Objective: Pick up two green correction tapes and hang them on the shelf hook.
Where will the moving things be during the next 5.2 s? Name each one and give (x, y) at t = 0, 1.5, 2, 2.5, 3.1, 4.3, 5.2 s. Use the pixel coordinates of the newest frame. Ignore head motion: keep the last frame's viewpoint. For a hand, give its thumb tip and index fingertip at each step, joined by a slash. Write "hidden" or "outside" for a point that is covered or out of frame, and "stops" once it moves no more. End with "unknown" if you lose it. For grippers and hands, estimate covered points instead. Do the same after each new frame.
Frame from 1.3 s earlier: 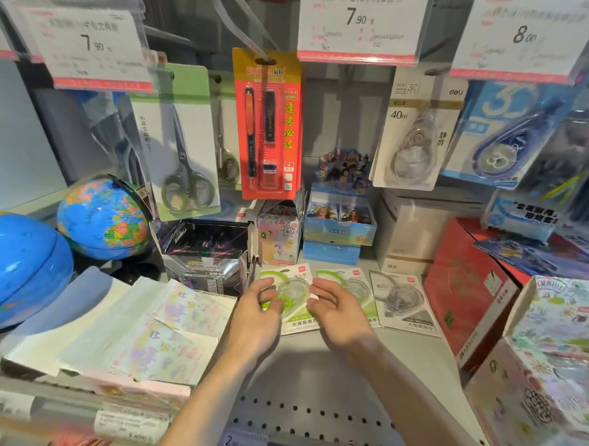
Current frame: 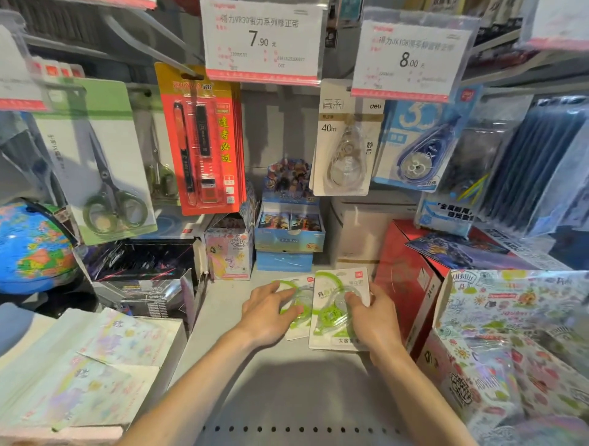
green correction tape pack: (339, 309) (324, 317) (363, 293) (174, 223) (175, 146) (268, 149) (243, 104)
green correction tape pack: (297, 303) (266, 314) (254, 270) (158, 208) (128, 163) (106, 97) (117, 85)
left hand: (301, 303)/(294, 287) (271, 317)/(249, 289) (260, 277)/(232, 249) (183, 222)/(164, 189) (167, 189)/(140, 139) (153, 135)/(106, 69) (156, 124)/(116, 58)
right hand: (349, 291)/(360, 280) (325, 296)/(340, 281) (325, 272)/(338, 247) (294, 228)/(321, 196) (300, 183)/(330, 152) (307, 181)/(329, 142) (289, 140)/(309, 108)

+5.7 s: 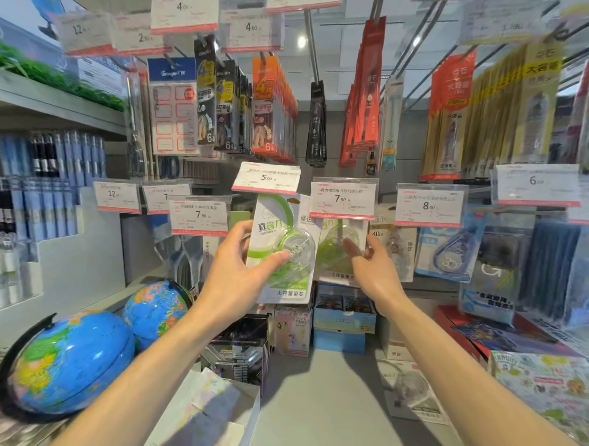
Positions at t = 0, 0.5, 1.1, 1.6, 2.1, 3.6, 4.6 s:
green correction tape pack: (341, 246) (351, 235) (351, 235) hidden hidden hidden hidden
green correction tape pack: (284, 248) (305, 272) (340, 282) (359, 260) (354, 259) (336, 251) (335, 246)
7.90 price tag holder: (342, 199) (342, 199) (342, 199) (346, 195) (347, 183) (343, 197) (343, 197)
left hand: (286, 253)/(270, 228) (294, 270)/(290, 253) (294, 272)/(293, 250) (301, 217)/(309, 183) (313, 186)/(313, 177) (320, 249)/(298, 227) (316, 247)/(311, 229)
right hand: (346, 237)/(366, 232) (336, 274)/(333, 269) (354, 288)/(360, 273) (375, 268)/(384, 250) (367, 267)/(376, 250) (356, 249)/(370, 220) (351, 256)/(361, 232)

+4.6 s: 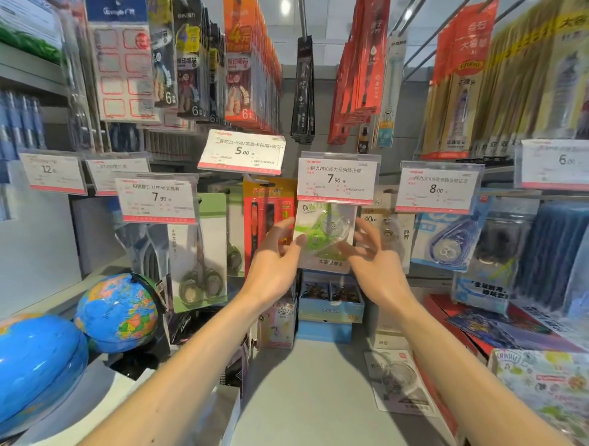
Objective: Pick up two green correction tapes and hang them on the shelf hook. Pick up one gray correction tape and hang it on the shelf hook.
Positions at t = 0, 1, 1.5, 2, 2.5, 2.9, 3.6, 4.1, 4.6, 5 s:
gray correction tape pack: (399, 382) (376, 382) (348, 387) (337, 352) (375, 286) (381, 268) (354, 244) (344, 232) (343, 237) (339, 237)
left hand: (303, 234)/(296, 214) (324, 381)/(326, 375) (320, 380)/(320, 370) (302, 331)/(308, 319) (319, 269)/(322, 249) (326, 234)/(310, 204) (316, 200)/(308, 163) (311, 206)/(302, 167) (316, 217)/(303, 182) (305, 238)/(300, 209)
right hand: (342, 244)/(353, 217) (373, 385)/(383, 376) (347, 402)/(364, 352) (341, 358)/(356, 326) (382, 290)/(395, 259) (383, 275)/(394, 245) (353, 248)/(368, 225) (343, 230)/(366, 217) (346, 228)/(366, 217) (345, 231)/(353, 215)

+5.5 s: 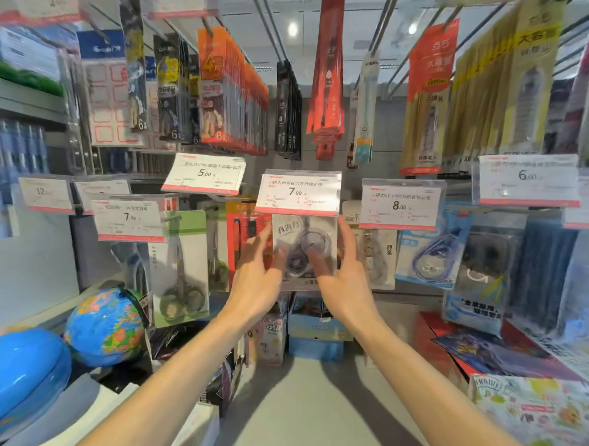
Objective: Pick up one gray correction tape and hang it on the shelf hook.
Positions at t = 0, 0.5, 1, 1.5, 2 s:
left hand: (288, 239)/(272, 216) (298, 244)/(272, 210) (304, 240)/(278, 211) (305, 239)/(275, 207) (314, 244)/(278, 207)
right hand: (309, 248)/(341, 213) (314, 251)/(344, 220) (319, 243)/(339, 223) (310, 248)/(330, 222) (359, 270)/(360, 234)

